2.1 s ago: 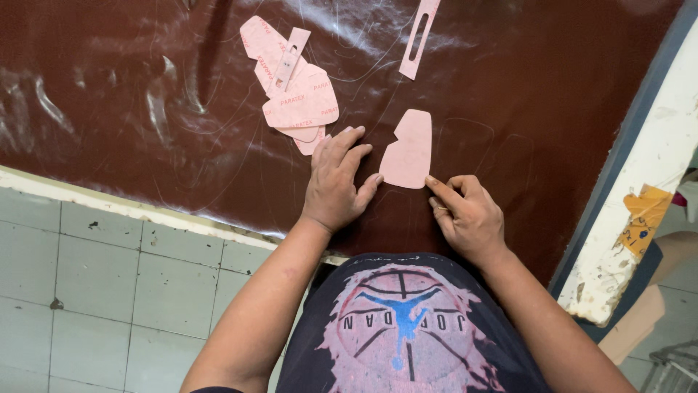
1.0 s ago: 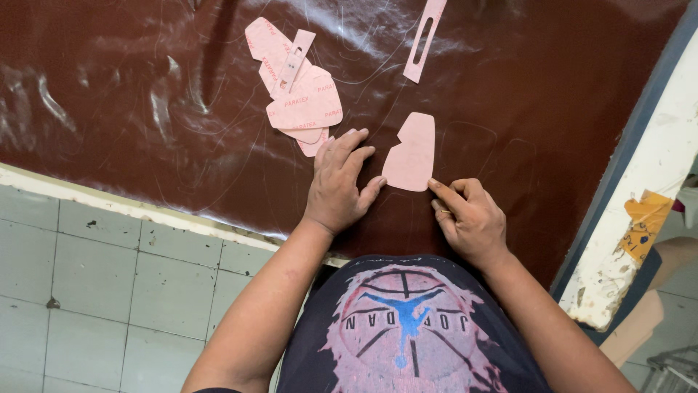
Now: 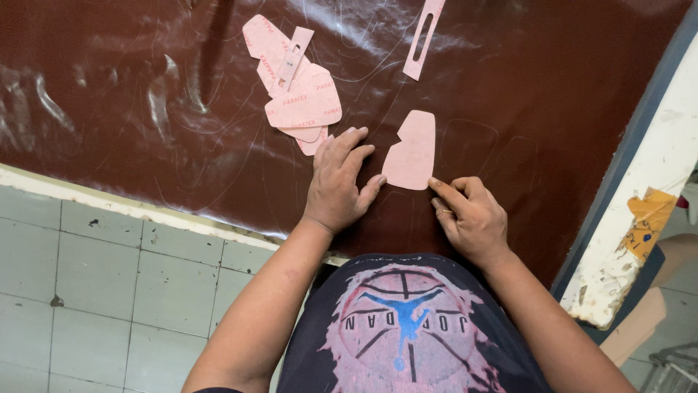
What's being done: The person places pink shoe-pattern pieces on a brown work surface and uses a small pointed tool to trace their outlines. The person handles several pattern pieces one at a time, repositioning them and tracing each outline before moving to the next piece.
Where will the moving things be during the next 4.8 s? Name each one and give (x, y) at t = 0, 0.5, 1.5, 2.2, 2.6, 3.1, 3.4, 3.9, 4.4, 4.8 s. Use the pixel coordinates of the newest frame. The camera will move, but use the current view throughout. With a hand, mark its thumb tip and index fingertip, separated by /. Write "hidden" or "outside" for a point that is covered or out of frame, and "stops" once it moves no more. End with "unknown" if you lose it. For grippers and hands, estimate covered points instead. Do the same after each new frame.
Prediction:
pink notched shoe-pattern piece: (411, 152) (411, 152) (411, 151) (412, 151) (411, 153) (412, 151) (413, 151) (418, 149) (412, 140) (405, 137)
small thin pointed tracing tool: (443, 210) (443, 210) (444, 210) (445, 210) (444, 210) (443, 209) (441, 209) (438, 202) (461, 176) (422, 142)
right hand: (434, 202)/(432, 182) (435, 202)/(431, 182) (435, 202)/(432, 182) (435, 202)/(433, 182) (435, 202)/(432, 182) (434, 202)/(432, 182) (433, 202)/(430, 182) (432, 199)/(429, 179) (453, 178)/(449, 159) (413, 148)/(413, 143)

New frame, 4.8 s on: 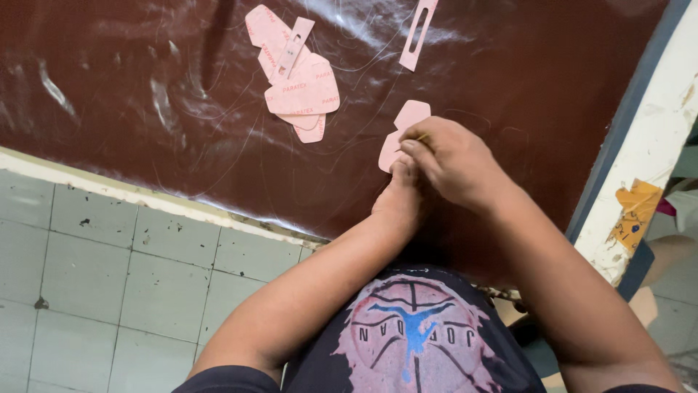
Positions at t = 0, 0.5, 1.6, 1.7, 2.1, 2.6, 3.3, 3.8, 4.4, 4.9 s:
pink notched shoe-pattern piece: (401, 134) (406, 137) (300, 158) stops
pink notched shoe-pattern piece: (303, 93) (303, 93) (303, 93) (303, 81) (304, 98) (313, 105) (325, 87) (414, 145) stops
small thin pointed tracing tool: (418, 138) (435, 114) (488, 177) (491, 176) (507, 176) (513, 172) (483, 218) hidden hidden hidden
left hand: (419, 187)/(422, 161) (418, 177)/(414, 146) (300, 127)/(280, 103) (301, 109)/(276, 74) (271, 115)/(278, 87) (314, 109)/(292, 92) (294, 80)/(295, 70) (387, 149)/(391, 118) (380, 163)/(399, 116) (379, 169)/(401, 117)
right hand: (408, 143)/(409, 138) (431, 115)/(433, 111) (485, 178)/(488, 168) (488, 179)/(490, 169) (501, 180)/(507, 171) (506, 176)/(514, 168) (471, 214)/(473, 208) (441, 205)/(445, 185) (421, 201)/(426, 173) (421, 203)/(425, 176)

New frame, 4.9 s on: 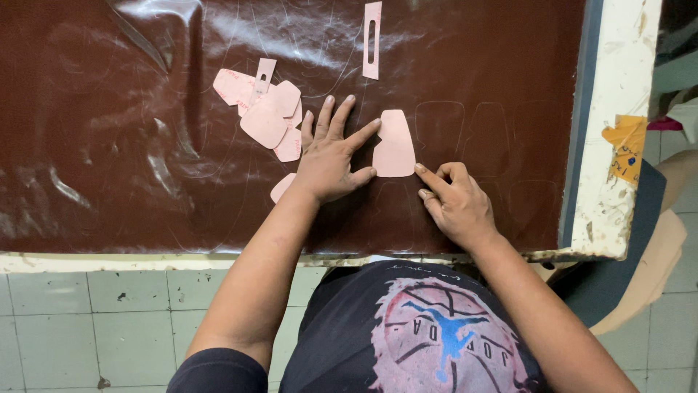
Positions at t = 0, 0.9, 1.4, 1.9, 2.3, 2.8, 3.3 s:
left hand: (373, 176)/(378, 122) (373, 177)/(381, 124) (373, 181)/(367, 149) (378, 176)/(374, 165) (377, 176)/(374, 166) (377, 177)/(373, 164) (377, 177)/(371, 157)
right hand: (421, 196)/(417, 170) (418, 186)/(418, 170) (410, 172)/(417, 152) (410, 173)/(417, 163) (411, 176)/(416, 162) (409, 176)/(417, 168) (411, 176)/(417, 168)

